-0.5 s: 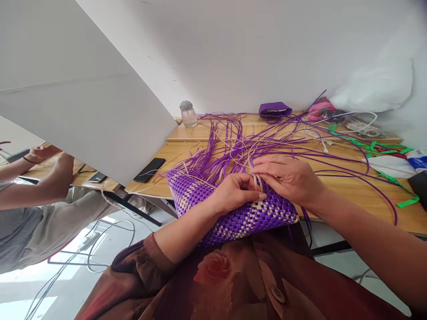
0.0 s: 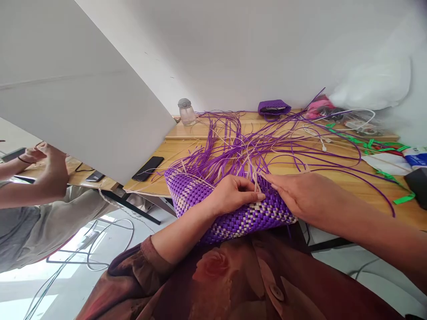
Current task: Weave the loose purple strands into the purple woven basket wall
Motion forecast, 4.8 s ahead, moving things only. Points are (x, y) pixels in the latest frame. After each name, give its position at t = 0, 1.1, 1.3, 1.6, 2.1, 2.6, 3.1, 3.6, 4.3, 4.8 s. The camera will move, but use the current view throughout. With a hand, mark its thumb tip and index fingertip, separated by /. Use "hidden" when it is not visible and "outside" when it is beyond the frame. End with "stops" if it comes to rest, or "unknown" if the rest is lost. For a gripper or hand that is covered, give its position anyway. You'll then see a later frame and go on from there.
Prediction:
purple and cream woven basket with loose strands: (229, 208) (227, 206) (225, 206) (227, 207) (227, 206) (223, 205) (223, 205) (223, 206) (220, 203) (219, 199)
left hand: (271, 197)/(259, 201) (270, 197)/(257, 197) (271, 199)/(256, 198) (271, 205)/(258, 199) (271, 206)/(259, 194) (276, 210)/(264, 201) (274, 203)/(255, 209) (275, 209)/(256, 211) (264, 197)/(253, 202) (260, 178)/(250, 184)
right hand: (275, 187)/(266, 189) (269, 174)/(270, 183) (275, 192)/(285, 206) (259, 172)/(258, 178) (280, 196)/(279, 202) (274, 213)/(278, 222) (285, 215)/(296, 233) (286, 215)/(299, 235) (260, 237)/(256, 235) (258, 232)/(259, 234)

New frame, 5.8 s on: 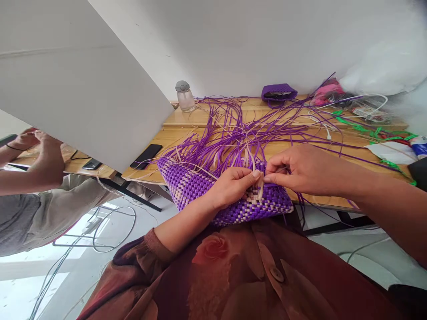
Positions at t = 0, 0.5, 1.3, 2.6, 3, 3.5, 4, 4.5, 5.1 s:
left hand: (266, 172)/(257, 189) (276, 192)/(258, 190) (274, 195)/(255, 192) (280, 196)/(259, 196) (280, 197)/(265, 187) (271, 187)/(263, 192) (268, 192)/(256, 188) (270, 196)/(254, 193) (272, 194)/(255, 191)
right hand: (266, 178)/(277, 184) (284, 183)/(288, 185) (263, 179)/(259, 174) (264, 150)/(281, 147) (250, 178)/(255, 185) (244, 177)/(245, 184) (259, 196)/(258, 191) (269, 189)/(271, 194) (270, 189)/(270, 195)

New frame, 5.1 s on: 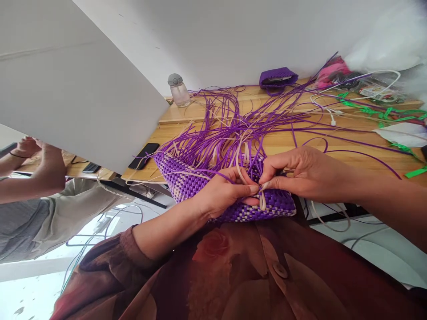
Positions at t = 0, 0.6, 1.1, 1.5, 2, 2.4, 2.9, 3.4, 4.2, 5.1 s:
left hand: (268, 188)/(251, 186) (264, 192)/(249, 190) (261, 189)/(246, 188) (260, 189)/(246, 188) (267, 194)/(258, 190) (266, 191)/(257, 191) (269, 190)/(255, 193) (266, 186)/(253, 193) (252, 163)/(243, 174) (166, 122)/(152, 119)
right hand: (267, 183)/(267, 189) (280, 197)/(280, 199) (262, 209)/(256, 205) (272, 229)/(275, 234) (268, 221)/(275, 234) (261, 223)/(273, 235) (265, 175)/(266, 176) (286, 102)/(301, 113) (280, 184)/(290, 194) (262, 191)/(257, 171)

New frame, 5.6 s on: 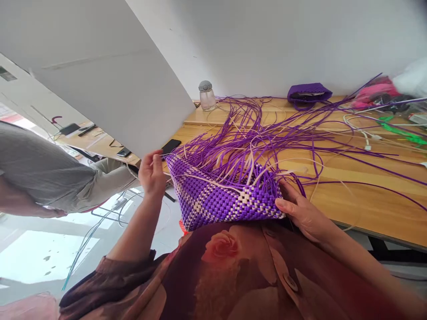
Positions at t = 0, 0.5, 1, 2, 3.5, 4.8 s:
purple and cream woven basket with loose strands: (225, 196) (233, 190) (255, 175) (257, 169) (251, 196) (257, 197)
left hand: (161, 156)/(165, 154) (169, 166)/(187, 169) (182, 140)/(190, 135) (206, 150)/(199, 135) (304, 200)/(287, 195) (310, 185)/(272, 186)
right hand: (274, 195)/(270, 176) (283, 190)/(275, 175) (305, 164)/(292, 166) (311, 171)/(311, 156) (359, 83)/(361, 103) (315, 186)/(305, 188)

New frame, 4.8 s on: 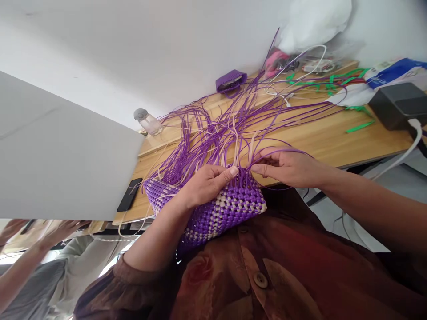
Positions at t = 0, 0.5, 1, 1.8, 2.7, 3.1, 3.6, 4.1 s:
purple and cream woven basket with loose strands: (206, 208) (204, 208) (197, 206) (200, 210) (197, 208) (194, 210) stops
left hand: (241, 172)/(219, 187) (248, 203)/(236, 192) (246, 201)/(238, 189) (256, 204)/(255, 193) (263, 207)/(256, 201) (260, 206)/(243, 206) (228, 181)/(230, 175) (232, 190)/(239, 173)
right hand: (249, 168)/(248, 171) (251, 179)/(254, 179) (256, 178)/(248, 169) (254, 184)/(245, 181) (242, 184)/(236, 183) (230, 167)/(232, 176) (265, 158)/(274, 180) (274, 157)/(279, 186)

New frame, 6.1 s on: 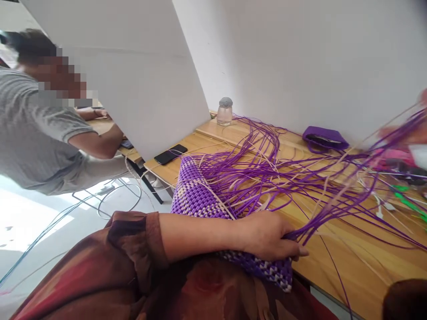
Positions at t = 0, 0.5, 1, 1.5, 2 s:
left hand: (310, 256)/(291, 257) (296, 211)/(275, 214) (255, 196)/(240, 205) (211, 152)/(195, 157) (242, 205)/(245, 198)

